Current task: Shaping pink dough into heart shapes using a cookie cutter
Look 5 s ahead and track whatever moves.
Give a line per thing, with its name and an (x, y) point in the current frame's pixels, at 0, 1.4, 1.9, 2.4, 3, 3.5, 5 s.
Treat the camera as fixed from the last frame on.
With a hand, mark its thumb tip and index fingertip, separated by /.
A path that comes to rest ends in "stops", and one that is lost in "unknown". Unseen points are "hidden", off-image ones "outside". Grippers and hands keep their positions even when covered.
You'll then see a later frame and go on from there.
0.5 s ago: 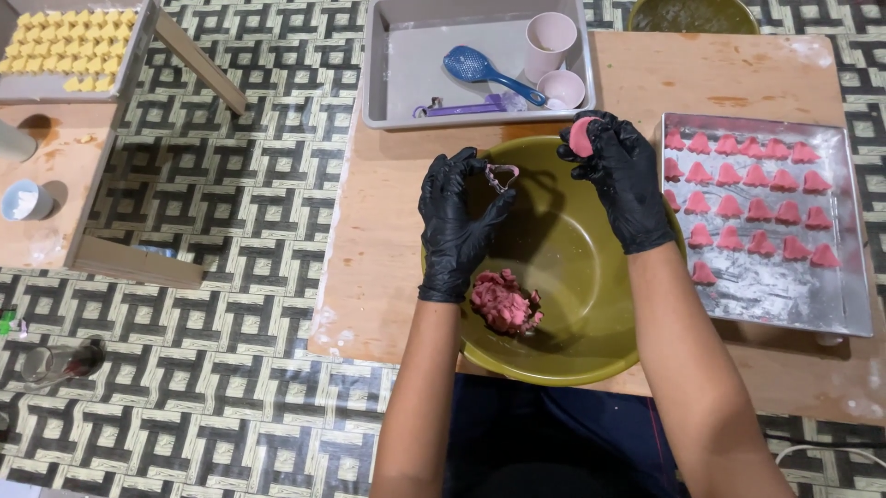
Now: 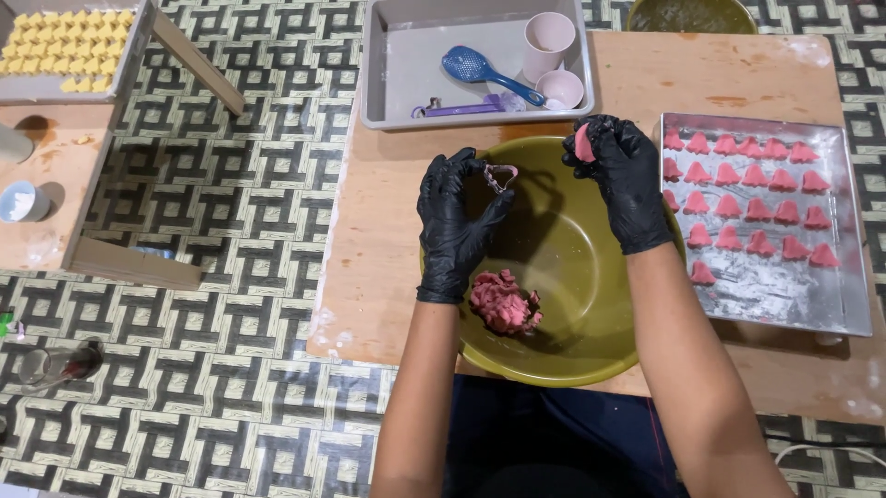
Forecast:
flattened piece of pink dough: (583, 142) (586, 134) (586, 136) (593, 136) (572, 138) (575, 153) (519, 175)
left hand: (512, 191)/(481, 165) (514, 196)/(485, 168) (513, 195)/(483, 167) (513, 194)/(482, 165) (514, 195)/(483, 167) (518, 197)/(487, 167) (519, 193)/(499, 160)
right hand: (600, 124)/(590, 129) (588, 133)/(590, 122) (604, 122)/(597, 127) (582, 135)/(586, 125) (560, 152)/(567, 135) (569, 144)/(569, 142) (567, 152)/(530, 158)

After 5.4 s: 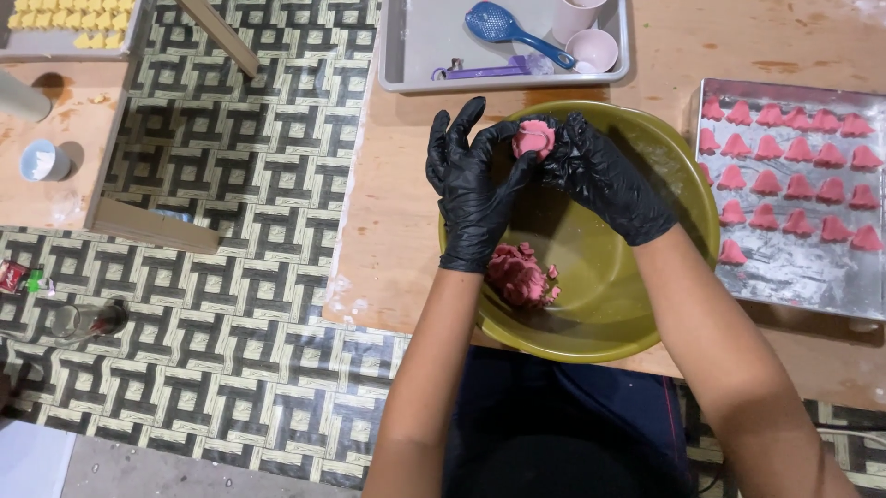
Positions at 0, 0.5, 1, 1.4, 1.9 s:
small metal cookie cutter: (532, 140) (529, 142) (532, 143) (544, 152) (547, 150)
left hand: (535, 153)/(516, 125) (536, 150)/(517, 128) (540, 157)/(518, 128) (543, 172)/(528, 135) (544, 171)/(531, 133)
right hand: (586, 118)/(545, 127) (541, 167)/(522, 134) (549, 169)/(527, 134) (587, 146)/(561, 135) (596, 141)/(575, 132)

